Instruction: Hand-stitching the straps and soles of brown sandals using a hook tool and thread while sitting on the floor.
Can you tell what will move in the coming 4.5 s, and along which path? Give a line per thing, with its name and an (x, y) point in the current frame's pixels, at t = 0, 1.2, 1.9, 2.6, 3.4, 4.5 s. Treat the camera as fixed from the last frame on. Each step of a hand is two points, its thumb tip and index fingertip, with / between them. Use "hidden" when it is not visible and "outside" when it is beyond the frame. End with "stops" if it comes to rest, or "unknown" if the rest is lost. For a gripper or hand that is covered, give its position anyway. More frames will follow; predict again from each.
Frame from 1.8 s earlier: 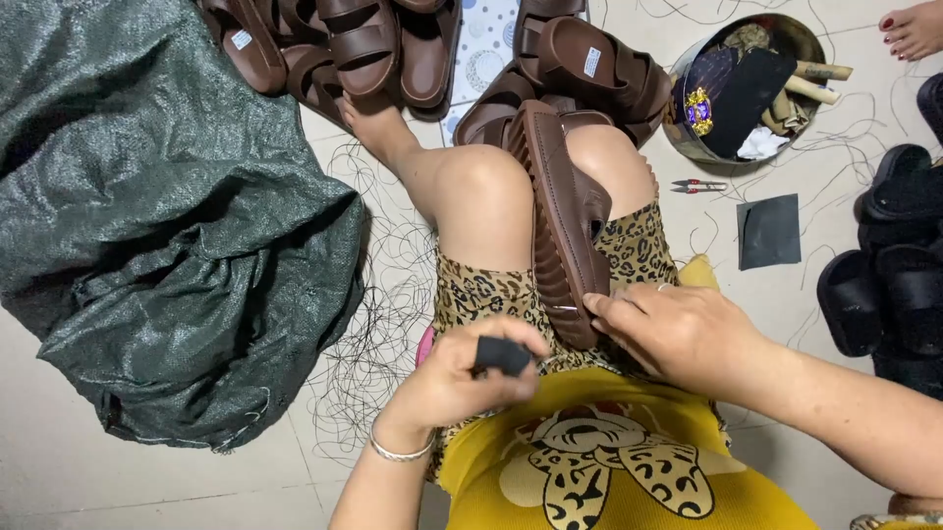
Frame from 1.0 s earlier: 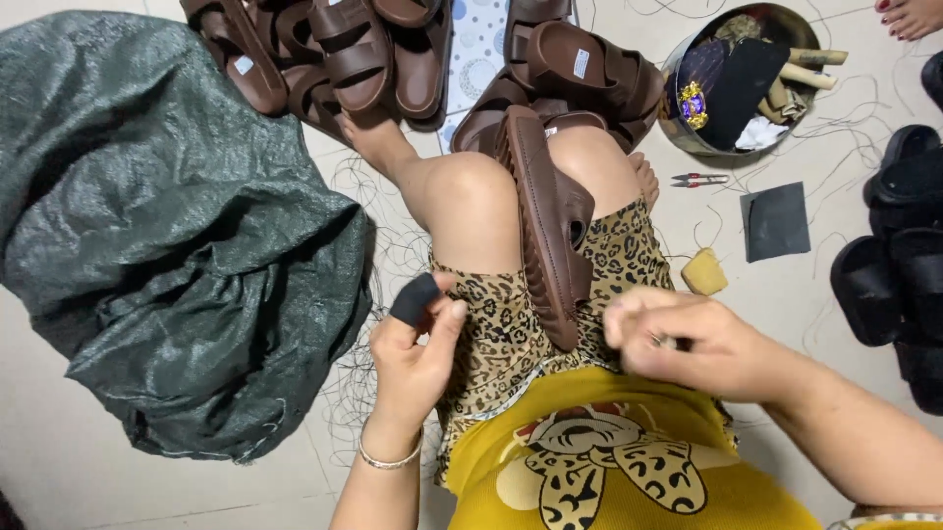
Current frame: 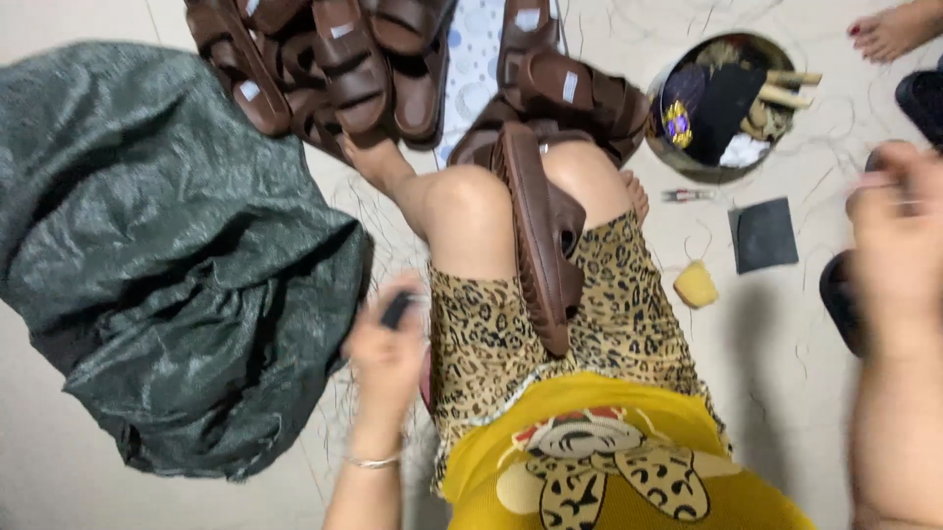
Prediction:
stitching hook tool: hidden (615, 320) (666, 296) (725, 269) (627, 284) hidden
left hand: (410, 311)/(418, 293) (523, 338)/(489, 266) (562, 338)/(519, 255) (501, 307)/(494, 290) (582, 395)/(565, 391) (366, 324)/(365, 315)

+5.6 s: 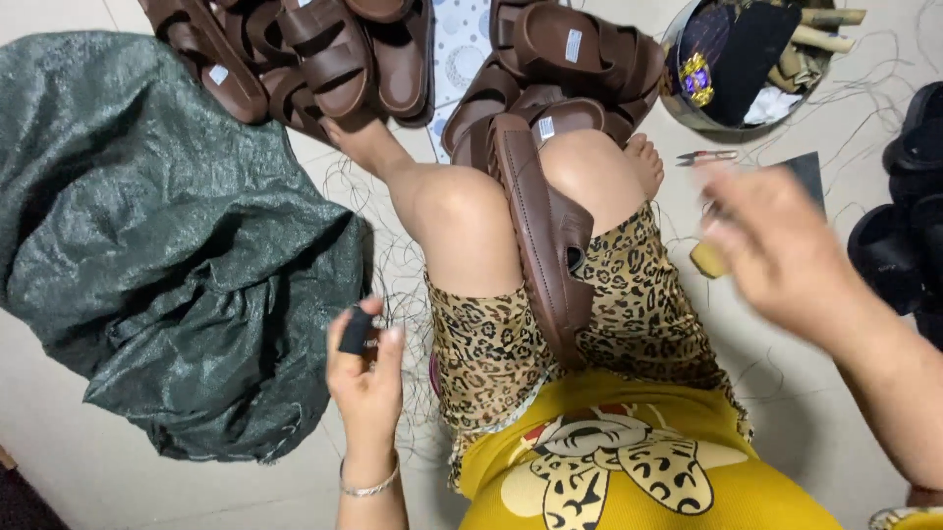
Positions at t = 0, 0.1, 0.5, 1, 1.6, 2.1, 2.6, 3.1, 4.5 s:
stitching hook tool: hidden hidden (625, 315) (588, 312) (766, 263) (618, 301) (608, 307) (598, 314) (926, 100)
left hand: (413, 337)/(405, 321) (450, 336)/(422, 302) (555, 351)/(522, 263) (527, 341)/(517, 312) (491, 334)/(487, 305) (449, 321)/(419, 288) (565, 338)/(524, 272) (543, 337)/(543, 328) (518, 375)/(498, 406)
right hand: (708, 232)/(691, 179) (659, 306)/(615, 265) (640, 345)/(578, 316) (571, 320)/(560, 295) (735, 288)/(695, 243) (618, 329)/(576, 308) (576, 319)/(572, 312) (639, 328)/(602, 289) (874, 91)/(876, 77)

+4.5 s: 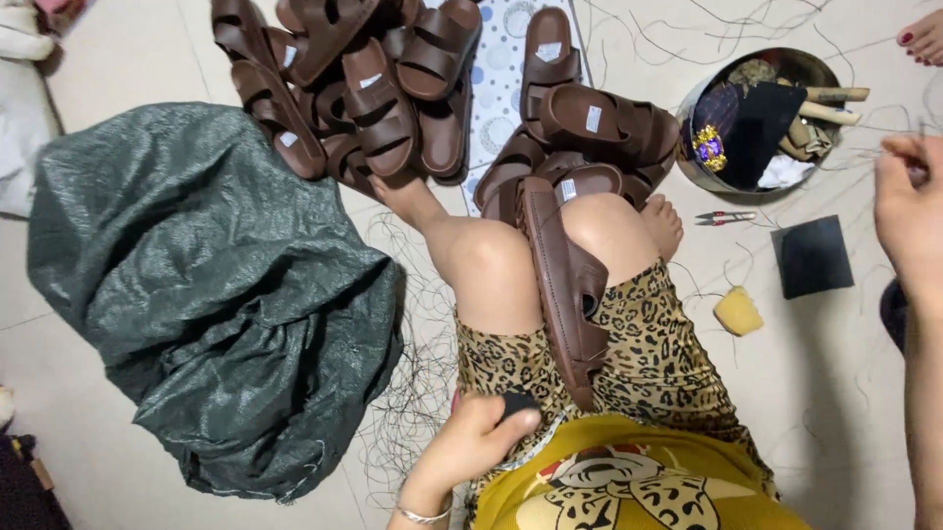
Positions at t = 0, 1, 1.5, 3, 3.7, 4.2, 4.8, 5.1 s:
stitching hook tool: (917, 171) (720, 286) (629, 339) hidden hidden (674, 313) hidden hidden
dark stitching thread: hidden (596, 264) (628, 237) (522, 330) hidden hidden (642, 250) (631, 241)
left hand: (536, 409)/(516, 438) (391, 296)/(378, 284) (564, 380)/(537, 299) (509, 345)/(499, 316) (484, 349)/(489, 337) (566, 405)/(541, 433) (564, 417)/(544, 434) (446, 347)/(422, 315)
right hand: (867, 161)/(868, 150) (702, 289)/(677, 238) (647, 371)/(583, 340) (637, 401)/(630, 369) (651, 293)/(652, 287) (643, 316)/(621, 277) (635, 286)/(639, 320) (670, 298)/(639, 267)

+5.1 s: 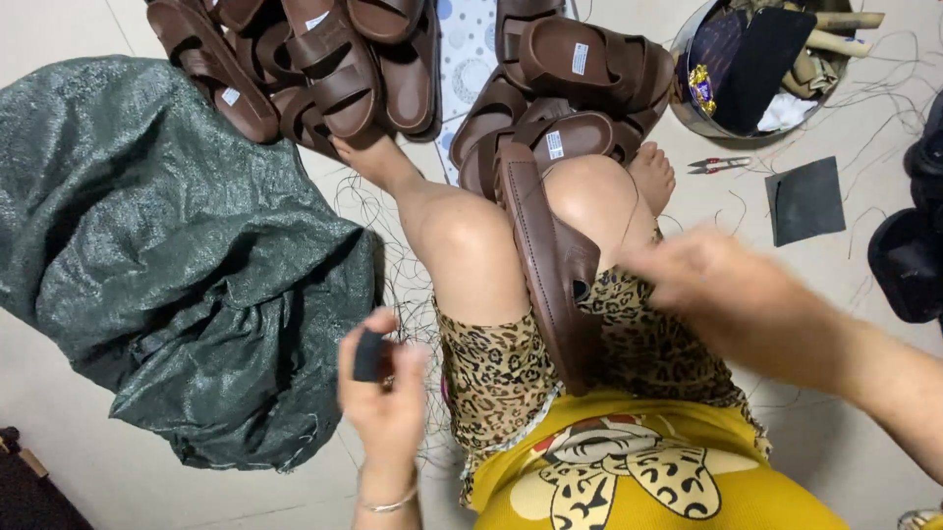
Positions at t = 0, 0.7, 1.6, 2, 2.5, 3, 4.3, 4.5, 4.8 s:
brown sandal: (551, 265) (546, 252) (552, 262) (553, 264) (553, 264) (553, 264) (544, 259) (539, 281) (565, 331)
stitching hook tool: hidden hidden (580, 318) (713, 293) hidden hidden (683, 312) (744, 341) (633, 353)
dark stitching thread: (631, 218) (638, 214) (537, 288) (496, 317) hidden hidden hidden hidden hidden
left hand: (426, 346)/(397, 312) (569, 351)/(512, 273) (517, 347)/(530, 344) (487, 335)/(475, 314) (487, 338)/(484, 314) (446, 340)/(445, 321) (606, 352)/(534, 297) (578, 364)/(540, 362) (594, 427)/(574, 394)
right hand: (673, 280)/(639, 245) (601, 323)/(590, 314) (583, 328)/(568, 305) (700, 324)/(656, 271) (622, 305)/(603, 293) (811, 152)/(821, 122) (660, 320)/(637, 279) (705, 340)/(681, 303) (596, 353)/(602, 341)

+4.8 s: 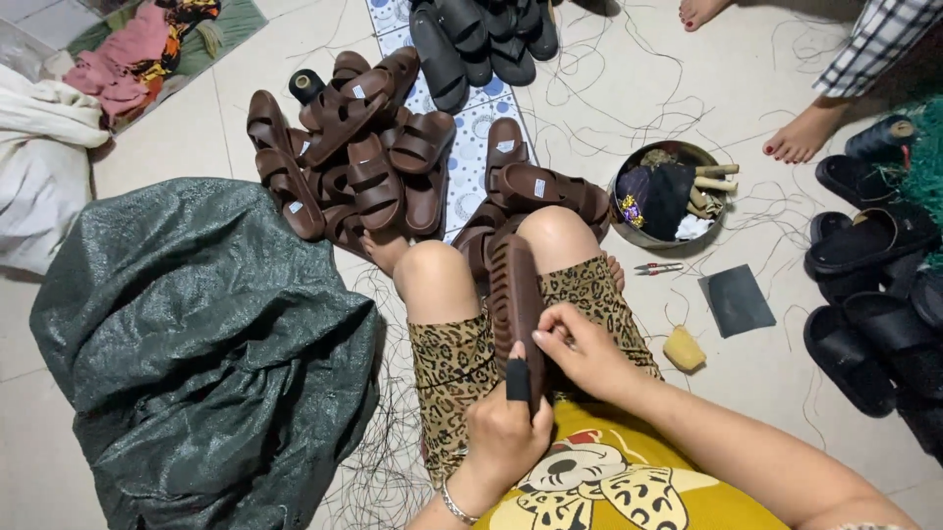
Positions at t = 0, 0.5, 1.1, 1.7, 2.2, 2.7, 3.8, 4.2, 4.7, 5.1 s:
stitching hook tool: (566, 339) (610, 317) (569, 364) (535, 358) (578, 370) (596, 325) (587, 370) (580, 368) (572, 365) (570, 361)
left hand: (537, 396)/(515, 347) (517, 408)/(497, 354) (516, 398)/(491, 314) (507, 391)/(484, 346) (484, 367)/(489, 358) (497, 369)/(481, 385) (549, 388)/(534, 409) (479, 355)/(479, 356) (471, 291)/(475, 278) (377, 289)/(398, 292)
right hand: (538, 337)/(544, 333) (579, 329)/(571, 287) (593, 398)/(538, 370) (533, 365)/(524, 349) (618, 392)/(570, 354) (566, 341)/(570, 350) (547, 352)/(539, 364) (635, 282)/(630, 267) (584, 378)/(568, 362) (573, 278)/(579, 296)

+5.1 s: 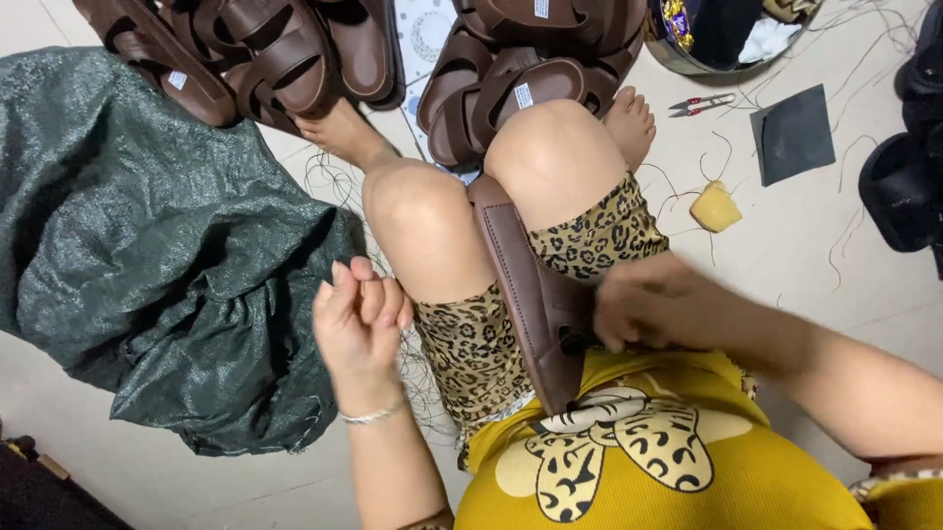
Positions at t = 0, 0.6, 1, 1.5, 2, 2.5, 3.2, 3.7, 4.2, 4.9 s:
brown sandal: (532, 294) (530, 291) (528, 285) (526, 273) (536, 290) (539, 305) stops
stitching hook tool: (608, 336) (604, 328) (605, 322) (579, 332) (556, 342) (636, 353) (678, 320) (705, 300) (669, 321) (612, 354)
dark stitching thread: hidden hidden hidden hidden hidden (460, 330) (489, 339) (580, 294) hidden hidden
left hand: (329, 263)/(360, 267) (544, 394)/(496, 291) (547, 389)/(501, 292) (548, 375)/(499, 286) (508, 359)/(510, 368) (439, 366)/(439, 334) (458, 358)/(462, 338) (451, 347)/(456, 331) (339, 327)/(331, 341) (534, 382)/(481, 392)
right hand: (622, 242)/(630, 265) (614, 360)/(557, 340) (629, 358)/(556, 338) (600, 358)/(558, 343) (585, 355)/(563, 328) (594, 389)/(624, 399) (581, 299)/(587, 330) (613, 328)/(599, 328) (788, 121)/(796, 139) (610, 387)/(593, 385)

